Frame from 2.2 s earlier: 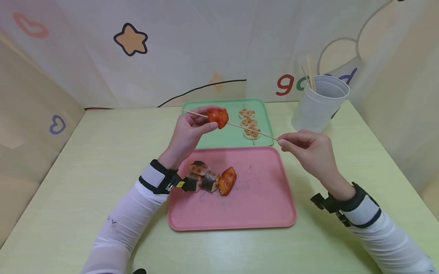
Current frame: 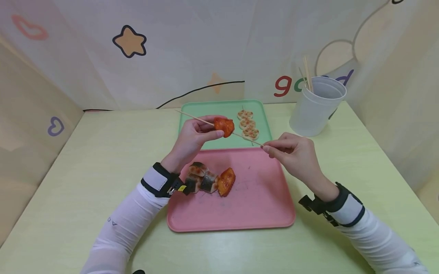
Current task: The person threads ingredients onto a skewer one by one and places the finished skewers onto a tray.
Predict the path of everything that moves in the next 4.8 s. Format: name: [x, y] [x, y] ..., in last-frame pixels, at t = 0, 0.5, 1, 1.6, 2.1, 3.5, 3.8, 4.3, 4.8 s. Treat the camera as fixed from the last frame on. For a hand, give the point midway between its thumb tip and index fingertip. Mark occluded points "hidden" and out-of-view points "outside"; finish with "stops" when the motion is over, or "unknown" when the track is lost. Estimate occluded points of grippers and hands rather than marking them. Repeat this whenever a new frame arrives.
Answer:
round red-orange chicken piece: [224, 126] [233, 135] [234, 134] [257, 127] [273, 129] [275, 130] [274, 129] [272, 123] [264, 118]
elongated orange chicken wing: [226, 182] [226, 182] [226, 182] [226, 182] [227, 181] [232, 177] [229, 165] [215, 135] [195, 110]
thin bamboo skewer: [219, 127] [214, 128] [214, 128] [240, 122] [257, 123] [259, 125] [258, 124] [252, 116] [245, 111]
left hand: [227, 127] [235, 134] [235, 131] [232, 163] [228, 181] [232, 179] [234, 168] [223, 134] [200, 110]
right hand: [264, 147] [258, 150] [259, 148] [280, 143] [293, 145] [295, 146] [293, 144] [292, 139] [285, 136]

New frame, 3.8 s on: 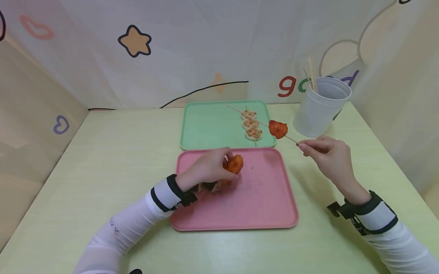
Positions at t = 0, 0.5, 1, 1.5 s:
round red-orange chicken piece: [278, 129] [276, 123] [268, 118] [266, 121]
elongated orange chicken wing: [233, 165] [220, 135] [199, 109] [183, 92]
thin bamboo skewer: [262, 124] [256, 116] [249, 111] [245, 113]
left hand: [237, 168] [227, 133] [204, 110] [188, 92]
right hand: [298, 145] [296, 140] [290, 136] [289, 137]

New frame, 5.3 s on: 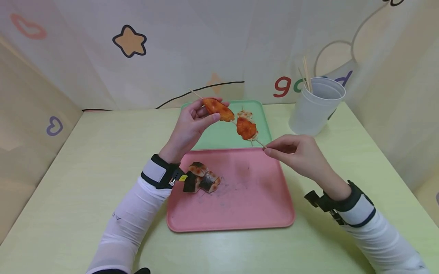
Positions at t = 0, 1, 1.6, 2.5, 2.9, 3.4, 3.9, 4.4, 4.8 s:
round red-orange chicken piece: [246, 128] [238, 120] [236, 121] [233, 132] [234, 131] [230, 131] stops
elongated orange chicken wing: [218, 109] [224, 103] [226, 108] [227, 116] stops
thin bamboo skewer: [231, 120] [231, 113] [231, 115] [230, 126] [231, 127] [228, 129] stops
left hand: [223, 109] [175, 119] [141, 129] [131, 136] [133, 136] [133, 136] [134, 136] [135, 136] [144, 129]
right hand: [266, 150] [248, 140] [243, 138] [238, 145] [238, 147] [233, 146] [231, 146] [231, 146] [250, 127]

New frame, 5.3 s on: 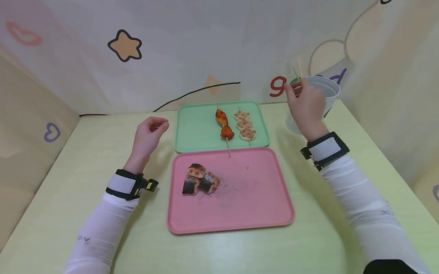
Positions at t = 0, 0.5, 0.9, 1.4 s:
left hand: [173, 122] [193, 119] [197, 116] [198, 113]
right hand: [287, 90] [294, 78] [292, 76] [292, 72]

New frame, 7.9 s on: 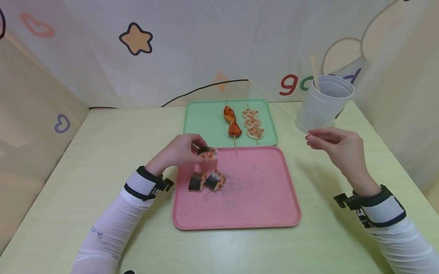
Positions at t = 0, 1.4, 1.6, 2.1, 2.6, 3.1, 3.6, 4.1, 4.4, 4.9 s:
thin bamboo skewer: [276, 104] [253, 117] [255, 113] [255, 114] [253, 116] [252, 118] [252, 118] [252, 119] stops
dark-skinned fish piece: [207, 154] [193, 99] [192, 93] [195, 91] [196, 93] [198, 95] [201, 97] [205, 99] [209, 102] [207, 103]
left hand: [210, 152] [196, 104] [196, 99] [200, 99] [201, 101] [203, 103] [204, 105] [209, 108] [211, 110] [210, 112]
right hand: [306, 136] [301, 136] [303, 134] [304, 136] [301, 138] [299, 140] [299, 140] [298, 140] [296, 141] [292, 141]

